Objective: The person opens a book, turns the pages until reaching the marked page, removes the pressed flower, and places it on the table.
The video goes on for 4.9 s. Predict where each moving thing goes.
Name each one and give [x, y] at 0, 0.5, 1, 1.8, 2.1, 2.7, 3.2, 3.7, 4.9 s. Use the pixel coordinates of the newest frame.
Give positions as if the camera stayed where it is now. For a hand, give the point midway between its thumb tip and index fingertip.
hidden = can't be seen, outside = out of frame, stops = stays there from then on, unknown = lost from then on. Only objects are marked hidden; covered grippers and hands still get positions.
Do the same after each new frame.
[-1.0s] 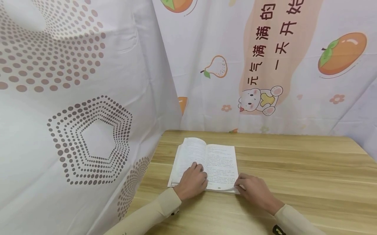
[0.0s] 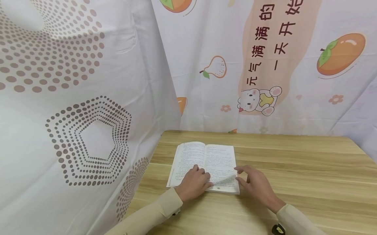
left hand: [209, 184] [204, 173] [201, 178] [207, 186] [209, 189] [210, 187] [202, 178] [203, 178] [210, 188]
right hand: [236, 177] [235, 183] [236, 193] [235, 189] [235, 190] [234, 184] [233, 184] [234, 192] [237, 192]

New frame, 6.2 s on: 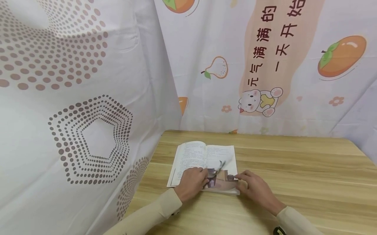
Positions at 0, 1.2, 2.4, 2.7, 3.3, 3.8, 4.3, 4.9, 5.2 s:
left hand: [207, 180] [211, 188] [201, 177] [201, 176] [203, 183] [209, 188] [210, 188] [205, 166] [204, 172]
right hand: [235, 184] [234, 192] [234, 194] [234, 193] [236, 191] [236, 190] [234, 186] [234, 188] [234, 192]

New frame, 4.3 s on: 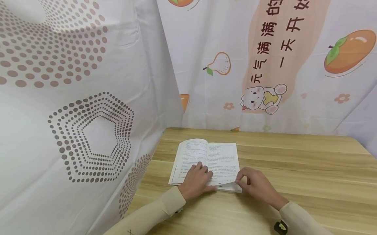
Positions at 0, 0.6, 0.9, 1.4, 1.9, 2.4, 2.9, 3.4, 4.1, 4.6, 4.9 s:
left hand: [212, 186] [207, 164] [206, 170] [204, 174] [206, 180] [211, 186] [210, 176] [209, 166] [205, 178] [207, 179] [208, 179]

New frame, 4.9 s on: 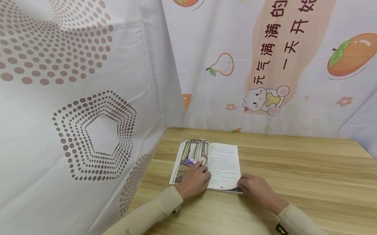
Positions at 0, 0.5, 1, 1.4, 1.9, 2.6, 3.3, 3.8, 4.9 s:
left hand: [209, 180] [214, 187] [215, 186] [211, 177] [213, 169] [207, 179] [212, 187] [211, 174] [205, 178]
right hand: [238, 188] [239, 188] [238, 182] [239, 179] [236, 191] [238, 188] [239, 184] [241, 181] [240, 192]

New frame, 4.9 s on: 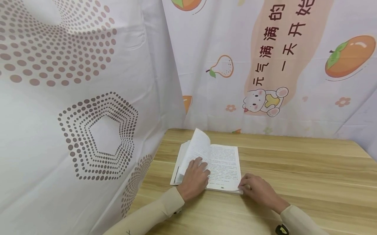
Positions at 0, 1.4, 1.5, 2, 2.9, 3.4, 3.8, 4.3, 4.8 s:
left hand: [206, 178] [212, 187] [212, 186] [210, 173] [207, 182] [208, 181] [211, 186] [211, 188] [212, 171]
right hand: [240, 192] [240, 186] [239, 184] [240, 180] [238, 194] [240, 192] [239, 188] [238, 186] [239, 184]

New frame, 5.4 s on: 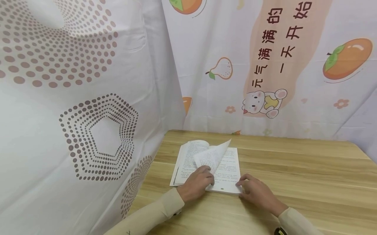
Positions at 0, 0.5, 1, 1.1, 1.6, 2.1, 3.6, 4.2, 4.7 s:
left hand: [208, 184] [209, 184] [212, 190] [212, 190] [211, 187] [212, 170] [212, 189] [210, 184] [211, 168]
right hand: [238, 193] [239, 194] [240, 191] [240, 190] [238, 187] [238, 184] [238, 190] [238, 182] [237, 188]

